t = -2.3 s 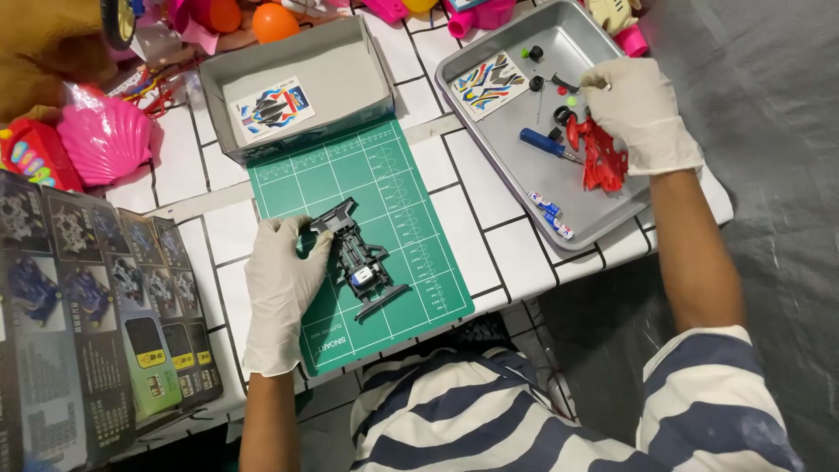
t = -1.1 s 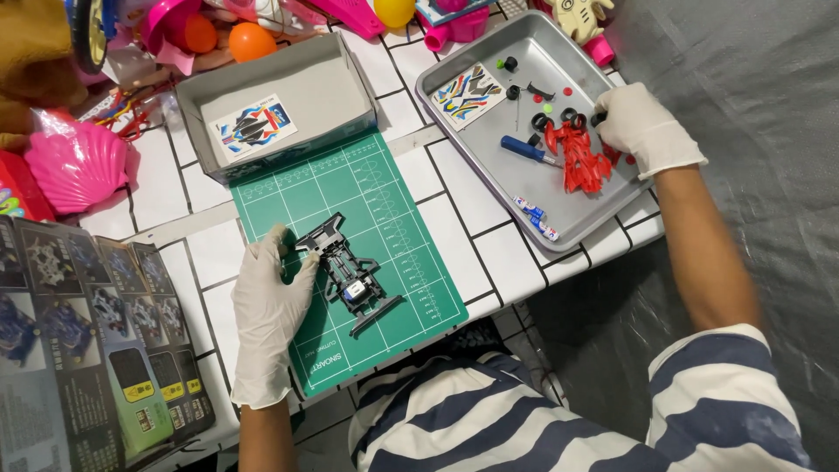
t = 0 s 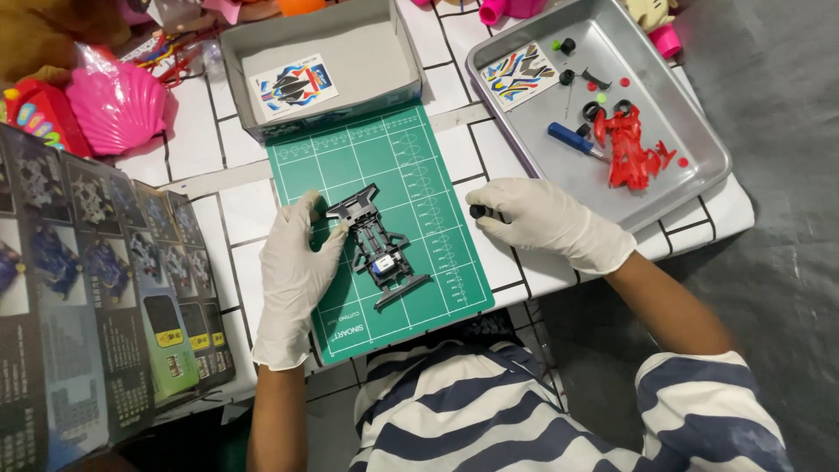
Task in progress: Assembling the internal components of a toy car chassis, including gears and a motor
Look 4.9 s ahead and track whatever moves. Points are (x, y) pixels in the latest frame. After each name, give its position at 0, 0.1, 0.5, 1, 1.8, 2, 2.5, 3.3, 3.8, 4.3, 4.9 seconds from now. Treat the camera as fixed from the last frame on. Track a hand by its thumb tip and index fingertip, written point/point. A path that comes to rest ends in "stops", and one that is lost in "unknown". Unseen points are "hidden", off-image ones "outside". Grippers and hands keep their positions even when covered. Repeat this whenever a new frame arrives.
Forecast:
black rubber tire: (477, 210) (466, 209) (443, 213) (443, 215) (443, 215) (444, 213) (446, 214) (445, 215) (445, 215) (453, 220) (464, 245)
black plastic wheel hub: (496, 214) (486, 212) (446, 203) (470, 205) hidden hidden hidden hidden hidden hidden hidden
right hand: (482, 222)/(470, 201) (466, 219)/(456, 200) (445, 214)/(434, 192) (473, 216)/(459, 197) (456, 217)/(443, 197) (450, 215)/(435, 200) (449, 218)/(438, 206) (455, 219)/(449, 216) (447, 223)/(436, 209) (448, 234)/(439, 213) (441, 257)/(433, 235)

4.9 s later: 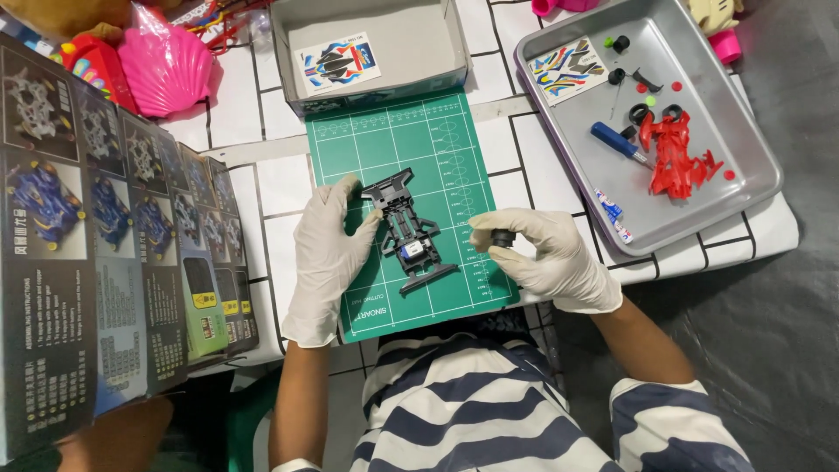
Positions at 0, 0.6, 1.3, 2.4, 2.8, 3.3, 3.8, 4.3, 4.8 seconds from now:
black rubber tire: (502, 237) (513, 245) (527, 249) (618, 193) stops
black rubber tire: (673, 113) (673, 113) (673, 113) (673, 113) (675, 112) (667, 73) (623, 75) (621, 74) (613, 100)
black wheel hub with metal axle: (616, 76) (616, 76) (616, 76) (616, 76) (616, 76) (616, 76) (618, 79) (616, 77) (609, 103)
right hand: (478, 247)/(473, 224) (489, 246)/(484, 221) (503, 242)/(502, 231) (646, 185)/(645, 141) (682, 118)/(666, 111) (678, 79)/(660, 61) (638, 81)/(616, 59) (630, 79)/(606, 71) (620, 107)/(598, 93)

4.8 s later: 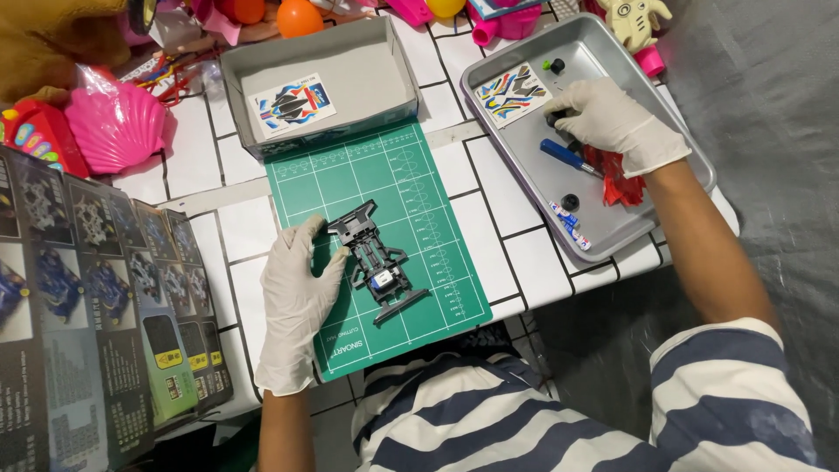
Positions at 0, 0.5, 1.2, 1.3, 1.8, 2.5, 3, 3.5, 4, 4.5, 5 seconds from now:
black rubber tire: (556, 117) (550, 123) (567, 147) (563, 161) (552, 215) (560, 184) (563, 169) (562, 161) (580, 171) (606, 177) (636, 165)
right hand: (562, 122)/(542, 112) (556, 128)/(553, 128) (555, 153)/(566, 139) (555, 162)/(556, 137) (536, 203)/(539, 188) (603, 159)/(599, 155) (549, 183)/(549, 163) (555, 176)/(560, 145) (560, 181)/(565, 157) (605, 173)/(586, 165) (644, 160)/(620, 156)

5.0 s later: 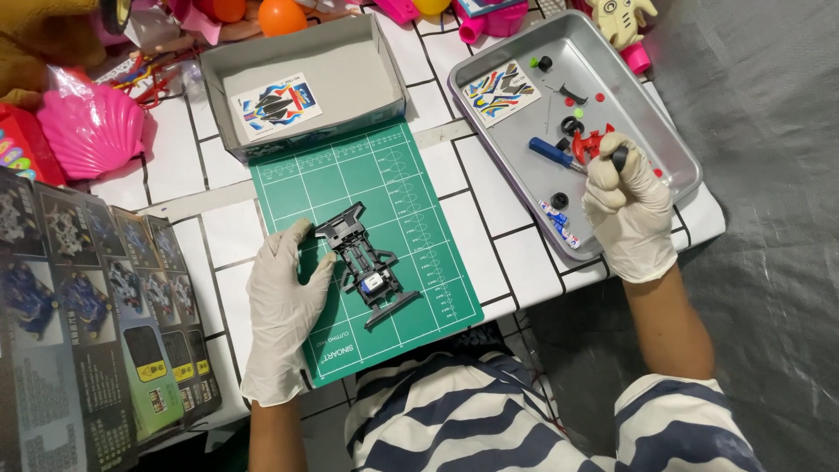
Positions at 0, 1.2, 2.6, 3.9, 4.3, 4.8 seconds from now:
black rubber tire: (619, 157) (503, 88) stops
black rubber tire: (570, 126) (570, 126) (544, 132) (507, 134) stops
black plastic wheel hub: (564, 143) (564, 143) (556, 120) (524, 119) (519, 122) (512, 125)
right hand: (630, 153)/(605, 149) (570, 154)/(556, 133) (558, 126)/(545, 126) (523, 126)/(509, 124) (521, 125)/(500, 129) (508, 137)/(497, 123)

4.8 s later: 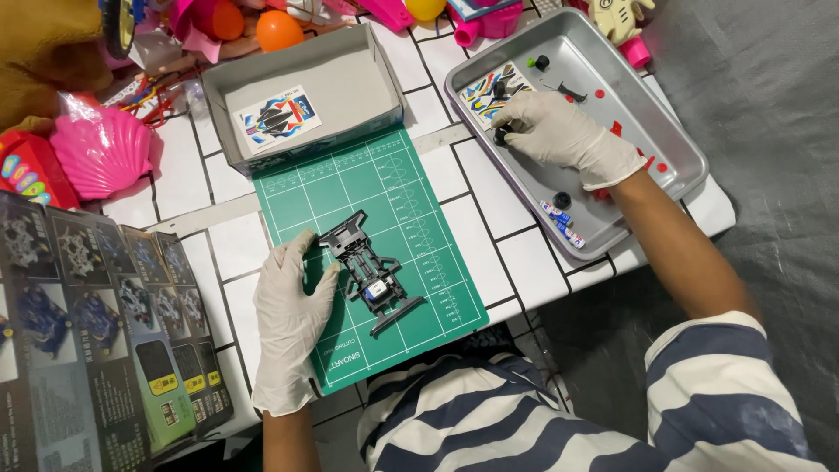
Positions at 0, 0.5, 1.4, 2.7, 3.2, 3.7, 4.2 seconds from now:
black rubber tire: (502, 135) (501, 136) hidden (555, 183) (545, 216) (615, 120) (601, 100)
right hand: (506, 138)/(494, 125) (503, 141)/(491, 128) (505, 144)/(494, 135) (533, 183)/(528, 161) (532, 184)/(541, 159) (597, 126)/(595, 106) (586, 109)/(583, 95)

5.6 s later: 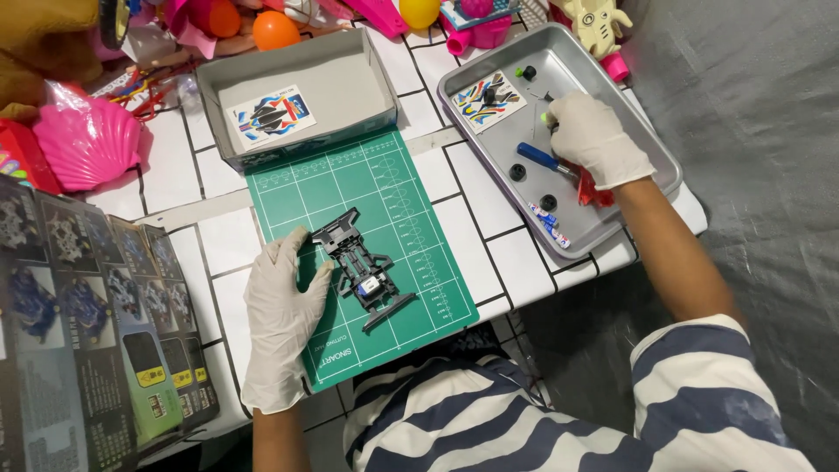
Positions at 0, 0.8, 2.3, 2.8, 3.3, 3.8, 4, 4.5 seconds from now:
black rubber tire: (556, 128) hidden (501, 140) (500, 143) (501, 145) (498, 143) stops
black plastic wheel hub: (530, 72) (531, 67) hidden (508, 135) (510, 137) hidden hidden hidden
right hand: (568, 140)/(551, 132) (537, 63)/(526, 59) (506, 140)/(494, 126) (509, 149)/(493, 138) (507, 149)/(493, 138) (498, 149)/(492, 142) (499, 152)/(491, 145) (499, 154)/(489, 148)

